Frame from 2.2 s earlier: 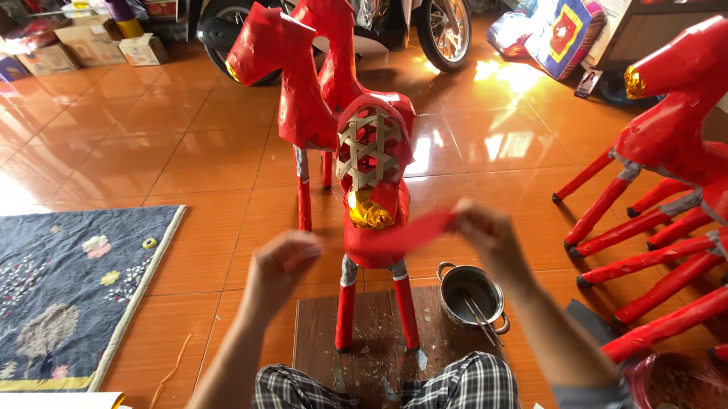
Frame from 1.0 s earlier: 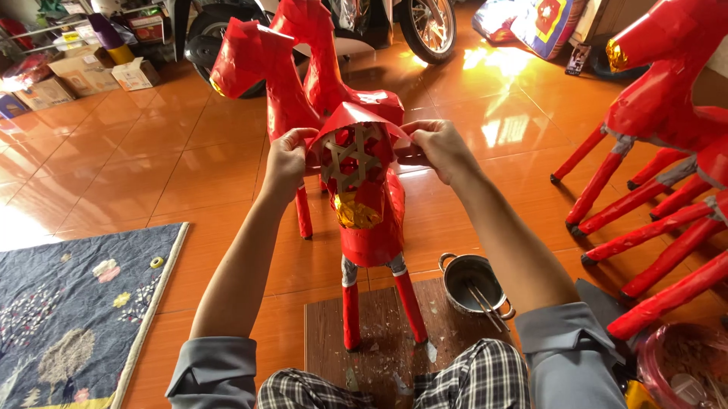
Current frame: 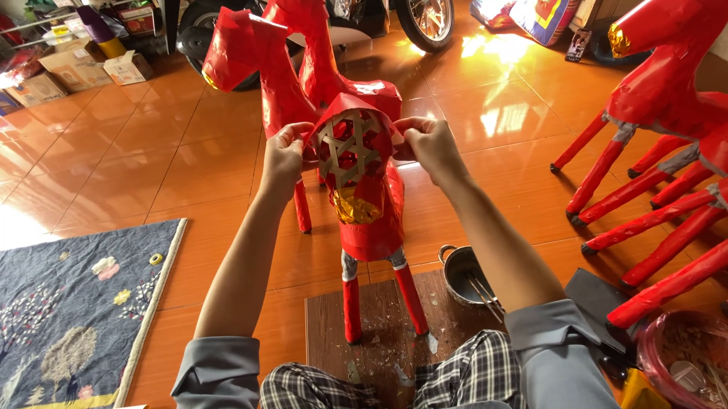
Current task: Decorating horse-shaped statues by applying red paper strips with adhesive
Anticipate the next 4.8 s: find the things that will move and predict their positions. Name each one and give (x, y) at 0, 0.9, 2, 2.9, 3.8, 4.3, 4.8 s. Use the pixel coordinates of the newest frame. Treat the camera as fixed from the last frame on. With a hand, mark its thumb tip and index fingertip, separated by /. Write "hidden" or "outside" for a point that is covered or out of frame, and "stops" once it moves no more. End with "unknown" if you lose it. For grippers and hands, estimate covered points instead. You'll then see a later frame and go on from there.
red paper horse statue with woven head: (367, 216) (367, 216) (367, 216) (379, 225) (338, 258) (342, 254) (343, 252)
long red paper strip: (350, 102) (354, 104) (359, 110) hidden (281, 175) (274, 178) (268, 180)
left hand: (301, 136)/(314, 126) (321, 142)/(328, 131) (322, 149)/(329, 139) (361, 283)/(353, 262) (353, 252)/(352, 238) (339, 210)/(339, 198) (357, 216)/(355, 207)
right hand: (406, 134)/(392, 123) (391, 142)/(380, 128) (399, 176)/(392, 149) (399, 277)/(398, 256) (403, 251)/(403, 237) (380, 255)/(381, 239) (390, 239)/(391, 224)

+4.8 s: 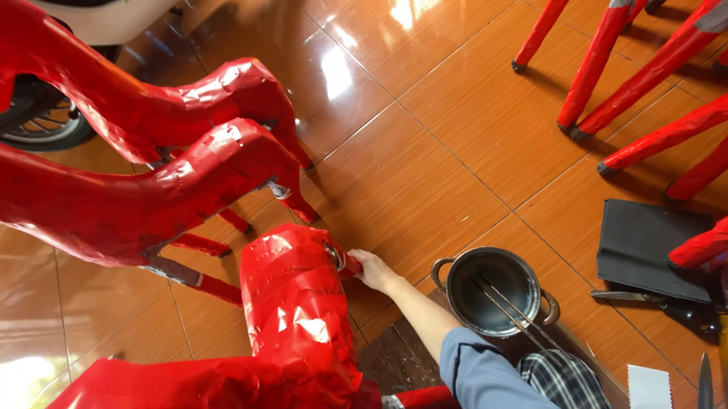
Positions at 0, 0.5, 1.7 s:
red paper horse statue with woven head: (300, 339) (303, 349) (294, 307)
left hand: (290, 295)/(282, 281) (306, 355)/(299, 344) outside/(312, 399)
right hand: (350, 276)/(342, 258) (398, 320)/(393, 304) (393, 380)/(390, 340)

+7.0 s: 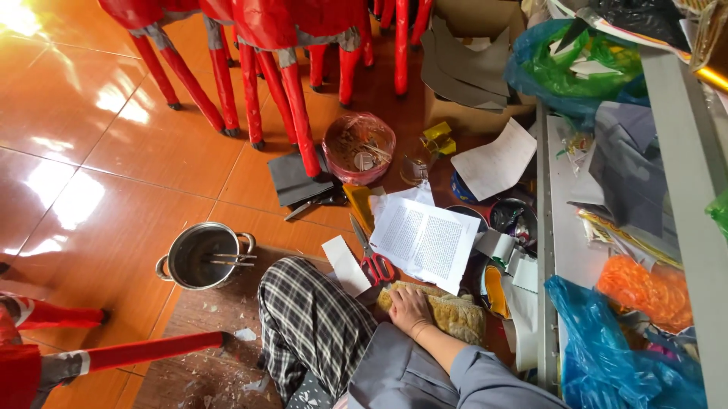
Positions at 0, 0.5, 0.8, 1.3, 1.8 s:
right hand: (392, 303)/(390, 295) (388, 298)/(387, 294) (386, 294)/(386, 291) (379, 275)/(374, 274) (525, 66)/(566, 41)

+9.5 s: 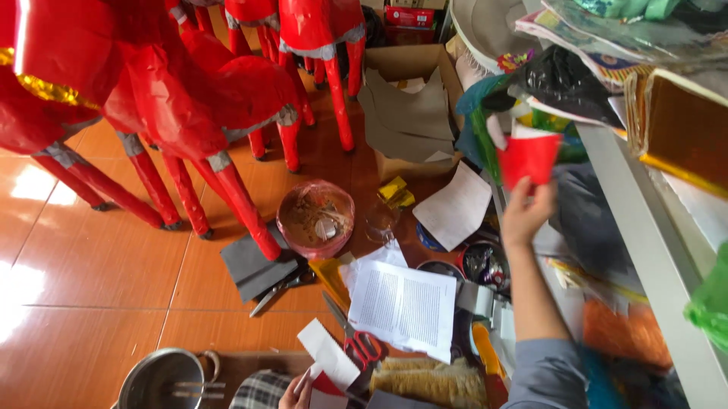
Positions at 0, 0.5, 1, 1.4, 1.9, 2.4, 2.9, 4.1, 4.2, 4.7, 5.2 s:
red paper strip with white back: (325, 393) outside outside outside outside outside outside outside outside outside outside
folded red and white paper pieces: (529, 157) (351, 252) (314, 333) stops
thin glue brush: (199, 385) (199, 385) (199, 385) (199, 385) (199, 385) (199, 385) (188, 397) outside outside outside outside
left hand: (309, 378)/(311, 373) outside outside outside outside outside outside outside outside outside outside
right hand: (529, 179)/(525, 180) (364, 272)/(355, 265) outside/(273, 394) outside outside outside (214, 406)/outside outside outside outside outside

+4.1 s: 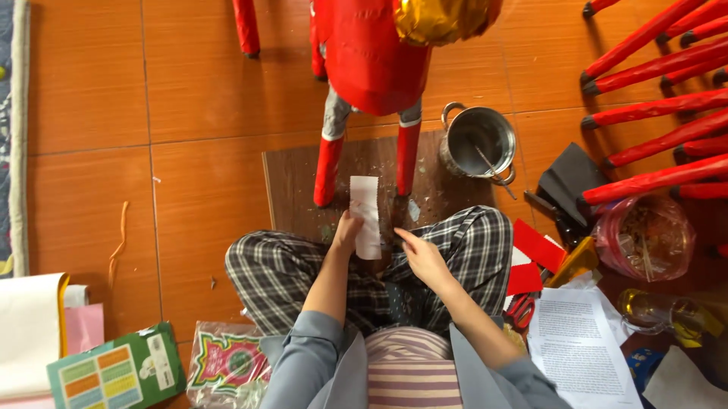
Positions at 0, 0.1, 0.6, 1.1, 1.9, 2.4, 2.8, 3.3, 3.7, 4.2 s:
red paper strip with white back: (365, 217) (366, 217) (361, 209) (360, 204) (365, 212) (366, 212) (365, 211) (364, 212) (377, 209) (404, 204)
thin glue brush: (392, 229) (380, 215) (381, 236) (398, 274) (396, 209) (388, 207) (389, 205) (402, 197) (473, 163) (521, 179)
left hand: (367, 223)/(365, 211) (366, 224)/(362, 212) (362, 227)/(362, 230) (357, 224)/(348, 226) (364, 232)/(360, 233) (364, 230)/(359, 231) (362, 230)/(358, 231) (362, 229)/(358, 231) (375, 223)/(381, 217) (384, 193)/(410, 203)
right hand: (406, 247)/(394, 232) (403, 239)/(390, 223) (403, 259)/(392, 251) (406, 297)/(391, 278) (398, 225)/(390, 212) (391, 234)/(384, 221) (402, 234)/(395, 218) (409, 217)/(402, 203) (485, 196)/(480, 193) (415, 202)/(414, 198)

